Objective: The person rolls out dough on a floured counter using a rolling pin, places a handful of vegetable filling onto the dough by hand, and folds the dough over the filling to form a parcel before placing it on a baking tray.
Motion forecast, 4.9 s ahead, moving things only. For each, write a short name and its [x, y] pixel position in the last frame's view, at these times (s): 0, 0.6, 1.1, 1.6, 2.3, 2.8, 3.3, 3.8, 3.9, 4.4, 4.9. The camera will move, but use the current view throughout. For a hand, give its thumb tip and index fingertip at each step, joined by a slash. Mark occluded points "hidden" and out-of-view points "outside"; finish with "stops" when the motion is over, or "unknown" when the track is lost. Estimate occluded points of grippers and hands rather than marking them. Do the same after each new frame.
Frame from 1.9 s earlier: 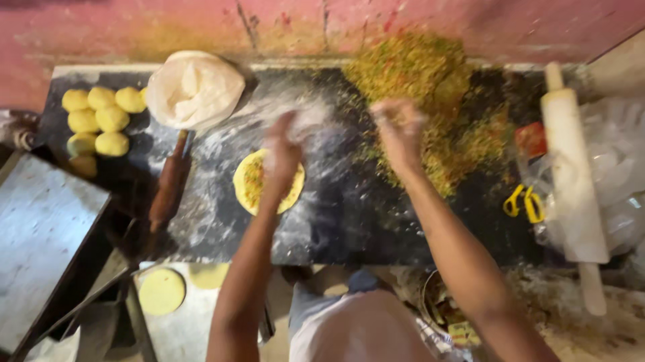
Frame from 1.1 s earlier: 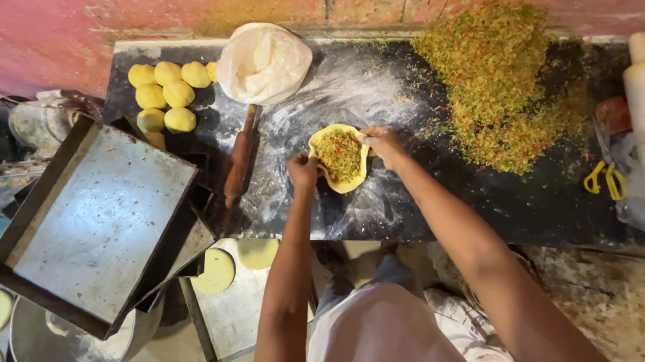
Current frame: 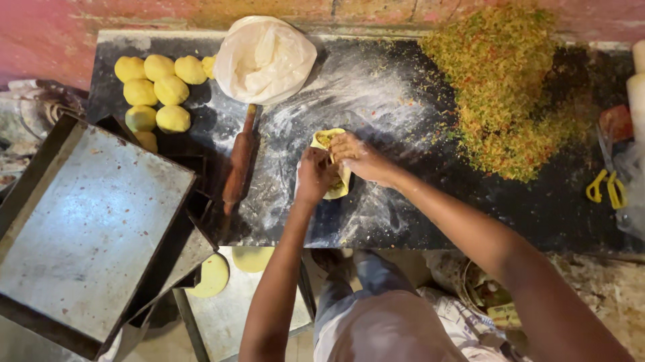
yellow dough round with vegetable filling: [333, 164] [335, 163] [334, 165] [337, 164] [330, 167] [327, 167] [331, 170] [327, 182] [323, 181] [332, 175] [341, 174]
left hand: [335, 165]/[327, 158] [328, 161]/[324, 157] [326, 157]/[317, 146] [326, 156]/[326, 153] [323, 150]/[323, 147] [323, 147]/[318, 141] [314, 147]/[317, 119] [316, 194]/[297, 173] [322, 196]/[297, 179] [328, 185]/[321, 162] [330, 185]/[323, 162]
right hand: [343, 160]/[334, 146] [329, 134]/[321, 133] [338, 148]/[323, 150] [333, 134]/[327, 133] [342, 143]/[337, 137] [336, 148]/[331, 147] [329, 150]/[329, 145] [315, 177]/[306, 177] [314, 176]/[306, 172] [342, 171]/[342, 157] [363, 150]/[356, 146]

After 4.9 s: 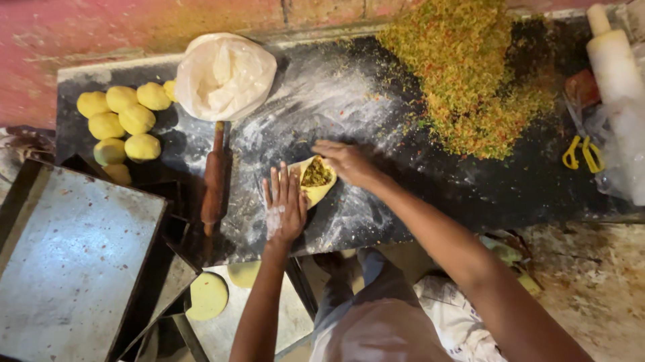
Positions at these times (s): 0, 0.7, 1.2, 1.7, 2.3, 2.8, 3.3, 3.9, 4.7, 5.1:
yellow dough round with vegetable filling: [311, 181] [311, 184] [309, 185] [303, 186] [295, 186] [295, 190] [297, 187] [250, 235] [244, 219] [252, 225]
left hand: [302, 194]/[291, 172] [304, 186]/[303, 169] [304, 188]/[307, 169] [299, 184]/[300, 168] [269, 183]/[240, 167] [257, 193]/[236, 178] [231, 197]/[243, 176] [226, 234]/[237, 216] [208, 220]/[233, 201] [211, 232]/[237, 211]
right hand: [331, 155]/[323, 151] [327, 170]/[320, 164] [330, 187]/[323, 175] [307, 188]/[306, 177] [299, 188]/[301, 176] [288, 192]/[289, 177] [308, 154]/[309, 151] [289, 156]/[283, 133] [240, 99]/[234, 95] [178, 53]/[175, 51]

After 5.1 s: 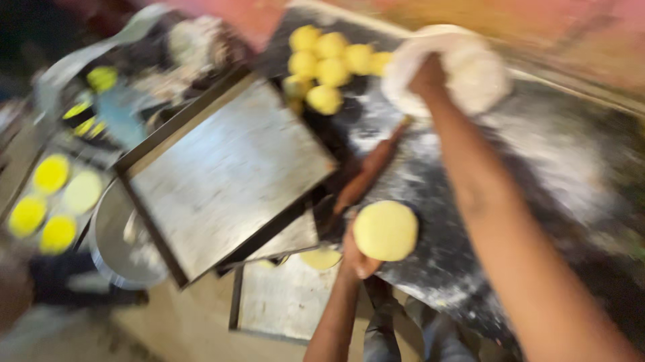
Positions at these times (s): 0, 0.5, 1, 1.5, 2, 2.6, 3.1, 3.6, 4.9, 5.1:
yellow dough round with vegetable filling: [385, 230] [401, 229] [379, 221] [465, 233] [491, 252] [482, 234] [505, 254] [484, 250] [490, 260] [468, 243]
left hand: [352, 213]/[385, 210] [370, 212]/[402, 214] [350, 205]/[378, 201] [436, 212]/[465, 212] [437, 222]/[453, 208] [434, 231]/[443, 211] [423, 241]/[441, 222] [425, 230]/[441, 213] [417, 256]/[431, 232] [417, 263]/[427, 239]
right hand: [426, 35]/[423, 32] [495, 88]/[497, 79] [617, 265]/[623, 254] [511, 257]/[515, 229] [508, 203]/[543, 176] [507, 223]/[507, 203] [521, 191]/[560, 162] [514, 227]/[533, 202] [484, 219]/[524, 192] [496, 208]/[506, 190]

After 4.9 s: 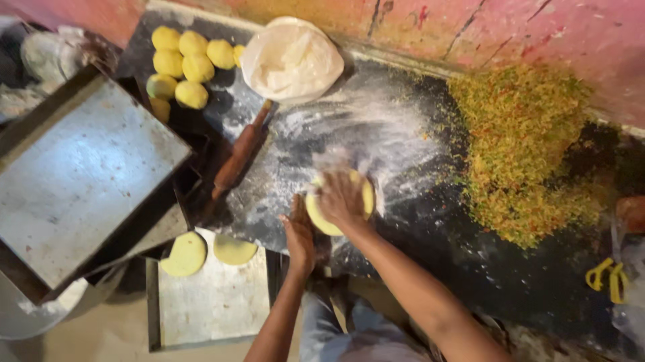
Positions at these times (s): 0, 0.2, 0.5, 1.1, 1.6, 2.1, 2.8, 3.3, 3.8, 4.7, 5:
left hand: [280, 215]/[297, 194] [280, 221]/[295, 200] [275, 176]/[299, 164] [276, 211]/[301, 194] [266, 175]/[302, 166] [268, 206]/[297, 185] [275, 237]/[299, 215] [273, 243]/[300, 224] [267, 266]/[281, 251] [275, 259]/[270, 250] [295, 247]/[273, 243]
right hand: [325, 168]/[342, 136] [341, 159]/[350, 143] [347, 165]/[364, 135] [318, 151]/[329, 119] [301, 156]/[310, 125] [318, 174]/[327, 143] [317, 152]/[326, 121] [311, 180]/[318, 151] [327, 163]/[341, 134] [358, 168]/[362, 153] [352, 182]/[353, 172]

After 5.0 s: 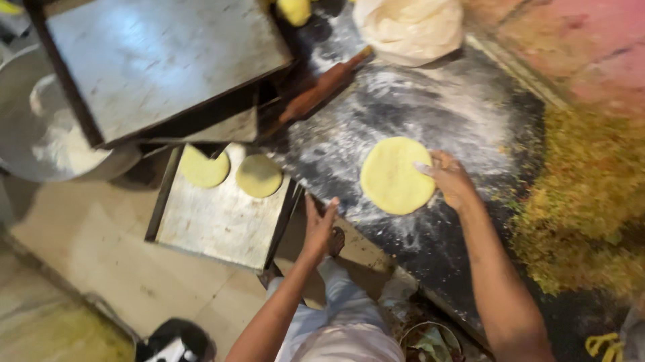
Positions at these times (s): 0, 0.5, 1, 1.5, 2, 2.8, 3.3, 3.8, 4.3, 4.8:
yellow dough round with vegetable filling: [398, 175] [176, 232] [130, 222] [211, 229] stops
yellow dough ball: [294, 9] [294, 9] [294, 9] [294, 9] [294, 9] [294, 9] [306, 15] [408, 112] [447, 189] [423, 179]
brown wooden rolling pin: [317, 93] [317, 93] [317, 93] [317, 93] [317, 93] [317, 93] [317, 93] [317, 93] [322, 106] [332, 144]
left hand: [334, 203]/[309, 192] [211, 233]/[214, 219] [168, 223]/[170, 215] [166, 233]/[154, 229] [216, 243]/[213, 232] [361, 121]/[365, 105] [321, 27]/outside [394, 103]/[399, 82] [335, 135]/[324, 97] [331, 157]/[327, 134]
right hand: [415, 165]/[417, 156] [235, 217]/[235, 205] [187, 214]/[188, 206] [207, 225]/[197, 211] [249, 229]/[245, 212] [421, 194]/[441, 163] [436, 192]/[467, 167] [441, 180]/[486, 149] [417, 207]/[453, 177] [408, 206]/[407, 166]

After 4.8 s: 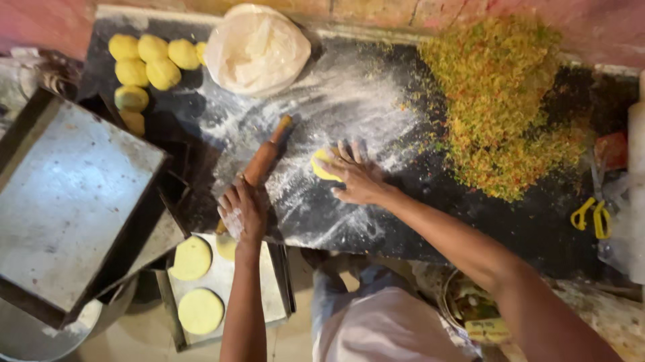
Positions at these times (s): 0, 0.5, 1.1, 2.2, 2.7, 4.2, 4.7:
yellow dough ball: [330, 165] [323, 170] [323, 170] [330, 160] [340, 103] [325, 164] [318, 173]
brown wooden rolling pin: [254, 175] [257, 168] [319, 166] [316, 197] [254, 169] [322, 171] [315, 237]
left hand: [253, 189]/[236, 173] [254, 190]/[236, 172] [305, 171]/[296, 146] [296, 200]/[294, 188] [255, 186]/[235, 183] [311, 176]/[292, 154] [289, 240]/[289, 224]
right hand: [339, 191]/[318, 159] [336, 114]/[331, 85] [354, 145]/[355, 134] [331, 150]/[332, 136] [331, 127]/[327, 115] [360, 162]/[362, 157] [313, 159]/[318, 148]

